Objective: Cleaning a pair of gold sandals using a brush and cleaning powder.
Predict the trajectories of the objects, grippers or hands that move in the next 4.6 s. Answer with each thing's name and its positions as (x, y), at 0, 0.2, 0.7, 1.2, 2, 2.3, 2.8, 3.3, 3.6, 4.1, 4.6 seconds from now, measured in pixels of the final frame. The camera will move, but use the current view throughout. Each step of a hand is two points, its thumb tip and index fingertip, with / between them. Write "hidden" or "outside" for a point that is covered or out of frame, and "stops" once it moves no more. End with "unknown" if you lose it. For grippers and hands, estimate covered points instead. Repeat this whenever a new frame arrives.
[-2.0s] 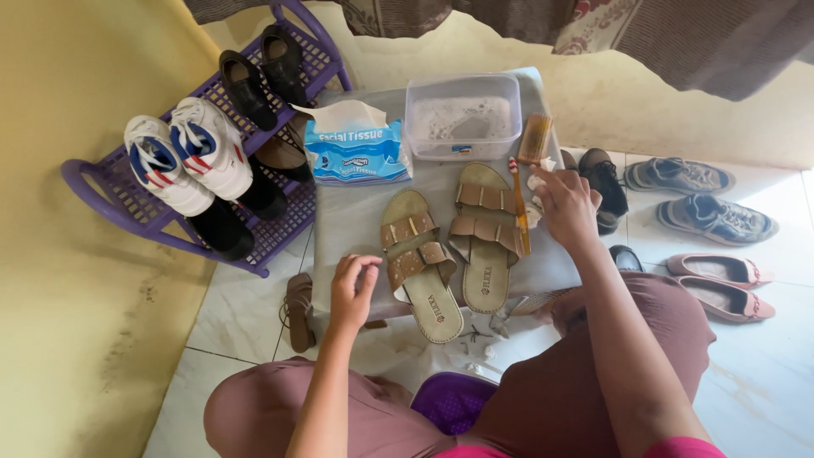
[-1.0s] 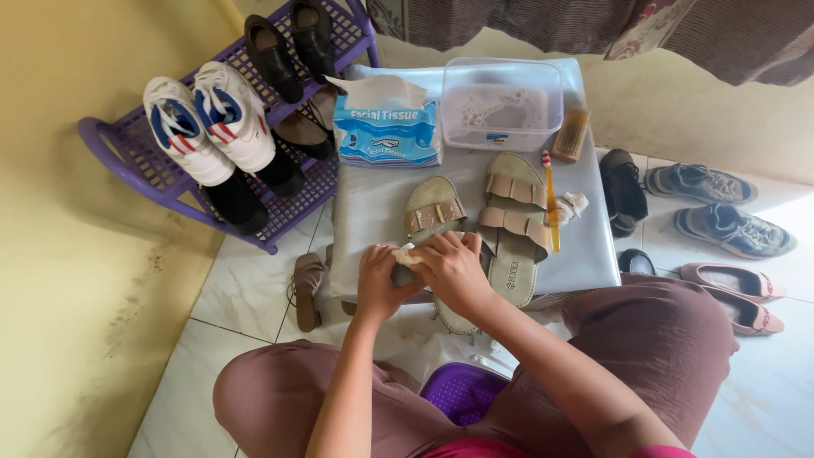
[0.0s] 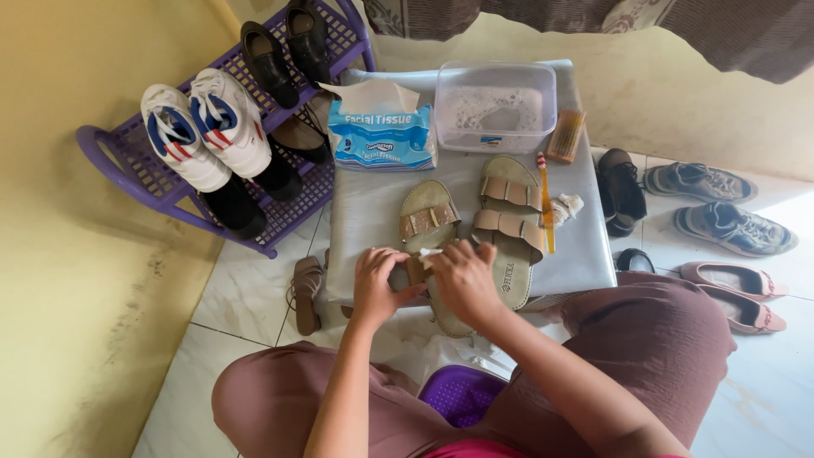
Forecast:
crumpled white tissue: (430, 256) (431, 267) (424, 248) (465, 227) (453, 251) (451, 248) (452, 225) (434, 215) (445, 226) (449, 231) (431, 223)
right hand: (436, 265)/(431, 266) (443, 270)/(440, 276) (426, 262)/(423, 258) (470, 237)/(467, 234) (470, 259)/(466, 262) (455, 260)/(448, 259) (455, 232)/(456, 232) (435, 224)/(438, 230) (449, 239)/(450, 238) (453, 241)/(452, 241) (438, 232)/(431, 236)

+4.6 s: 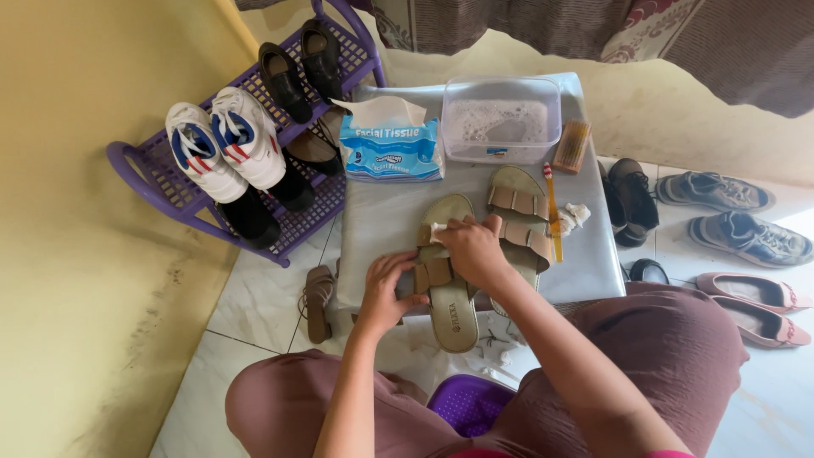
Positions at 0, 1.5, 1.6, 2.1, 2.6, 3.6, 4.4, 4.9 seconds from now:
crumpled white tissue: (439, 230) (438, 239) (444, 238) (446, 238) (452, 240) (424, 214) (441, 237) (444, 217)
right hand: (446, 239)/(438, 243) (449, 248)/(437, 252) (459, 250)/(444, 251) (441, 270)/(441, 250) (430, 273)/(452, 245) (433, 217)/(431, 221) (450, 236)/(448, 244) (458, 225)/(448, 224)

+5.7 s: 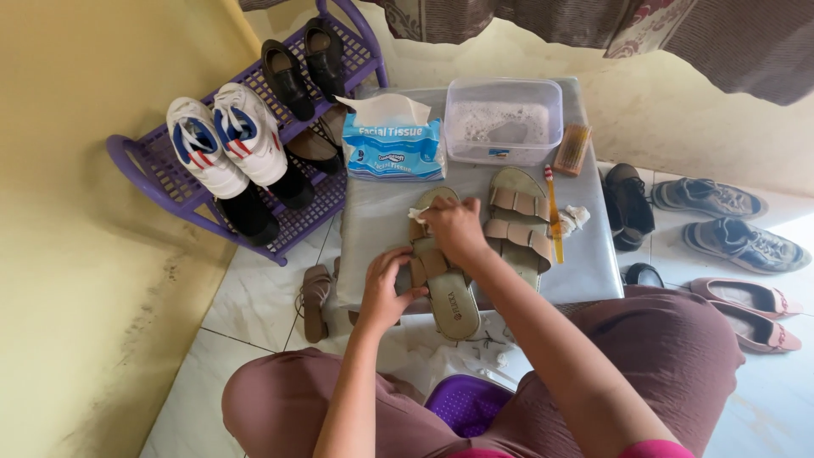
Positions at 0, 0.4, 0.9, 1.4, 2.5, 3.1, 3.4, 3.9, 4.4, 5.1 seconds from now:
crumpled white tissue: (418, 214) (441, 210) (475, 245) (477, 298) (521, 253) (512, 240) (506, 241) (509, 220) (478, 287) (473, 282)
gold two-strap sandal: (444, 261) (445, 261) (446, 261) (442, 255) (445, 245) (441, 244) (429, 251) (422, 258) stops
gold two-strap sandal: (516, 239) (516, 239) (516, 239) (516, 239) (516, 239) (507, 244) (487, 255) (482, 260) stops
left hand: (430, 290)/(411, 258) (431, 290)/(411, 259) (431, 290)/(413, 259) (418, 268)/(400, 256) (486, 262)/(469, 251) (490, 266)/(464, 249) (478, 280)/(450, 263) (466, 261)/(441, 260) (461, 262)/(443, 265) (452, 268)/(441, 265)
right hand: (428, 222)/(424, 221) (454, 209)/(448, 214) (483, 252)/(477, 253) (494, 300)/(488, 306) (539, 263)/(526, 262) (531, 243)/(517, 238) (512, 251)/(503, 240) (513, 228)/(508, 220) (489, 300)/(479, 301) (471, 333)/(474, 295)

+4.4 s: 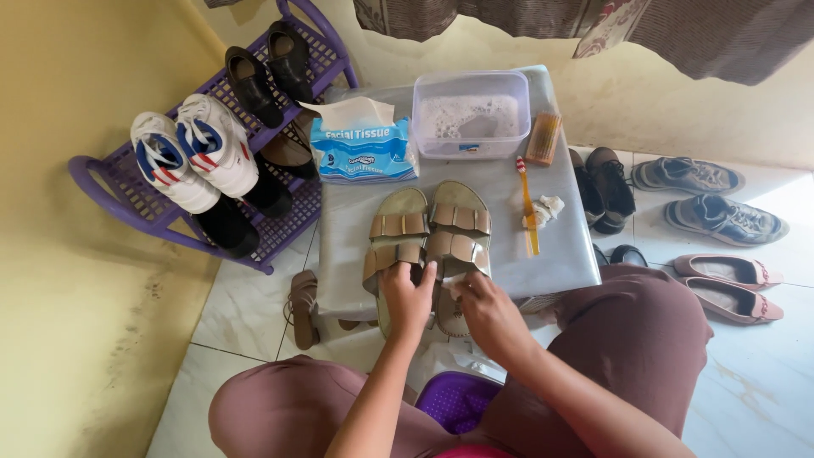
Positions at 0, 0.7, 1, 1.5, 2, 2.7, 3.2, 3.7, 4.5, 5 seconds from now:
crumpled white tissue: (455, 285) (451, 281) (451, 226) (455, 250) hidden hidden (464, 277) (457, 280) (457, 291) (451, 274)
left hand: (438, 262)/(420, 265) (430, 268)/(419, 266) (431, 271)/(419, 270) (434, 268)/(420, 278) (433, 270)/(417, 282) (433, 271)/(418, 279) stops
right hand: (467, 298)/(458, 300) (452, 332)/(452, 294) (423, 284)/(452, 243) (425, 316)/(454, 259) (437, 315)/(466, 267) (429, 329)/(466, 273) (433, 347)/(458, 289) (442, 350)/(454, 284) (440, 364)/(454, 306) (464, 289)/(459, 279)

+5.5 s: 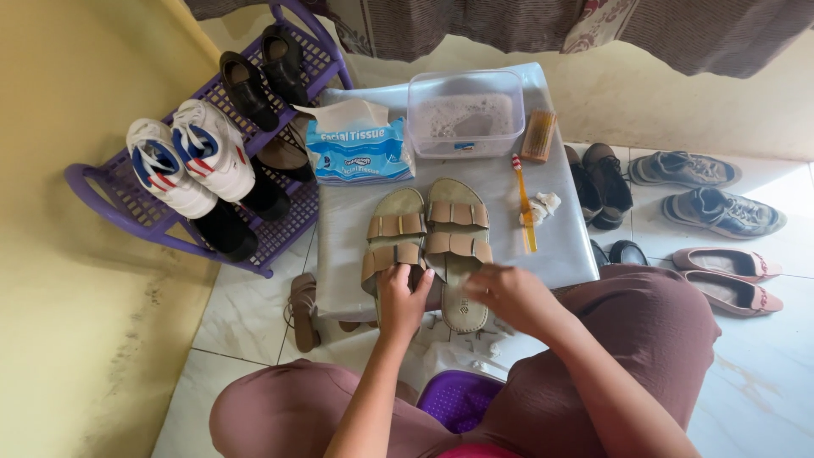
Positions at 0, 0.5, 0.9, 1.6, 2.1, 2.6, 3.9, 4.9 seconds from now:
crumpled white tissue: (468, 291) (452, 314) (448, 298) (469, 273) (463, 288) (475, 299) (478, 195) (457, 189)
left hand: (431, 272)/(416, 273) (431, 272)/(416, 277) (430, 271)/(415, 276) (431, 271)/(415, 276) (429, 271)/(415, 274) (418, 275)/(426, 278) (439, 248)/(442, 206) (435, 243)/(441, 207)
right hand: (471, 297)/(468, 292) (462, 319)/(461, 318) (453, 310)/(453, 307) (477, 284)/(474, 281) (467, 299)/(465, 299) (478, 307)/(483, 305) (487, 200)/(490, 191) (464, 190)/(464, 188)

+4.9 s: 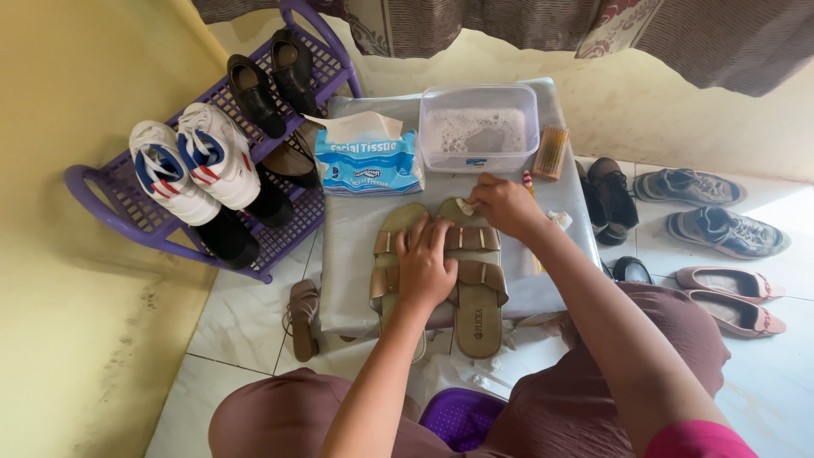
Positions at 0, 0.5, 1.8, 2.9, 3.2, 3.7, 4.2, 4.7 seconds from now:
crumpled white tissue: (467, 205) (438, 212) (486, 246) hidden hidden (453, 240) (457, 238) (492, 239)
left hand: (444, 261)/(452, 225) (446, 260)/(450, 224) (447, 261)/(446, 252) (453, 259)/(456, 227) (455, 259)/(453, 226) (456, 258)/(454, 226) (456, 258)/(454, 227) (472, 266)/(454, 238)
right hand: (474, 207)/(474, 204) (445, 208)/(444, 209) (495, 243)/(491, 243) (440, 294)/(458, 239) (447, 302)/(462, 236) (451, 308)/(463, 244) (454, 301)/(466, 245) (512, 258)/(503, 240)

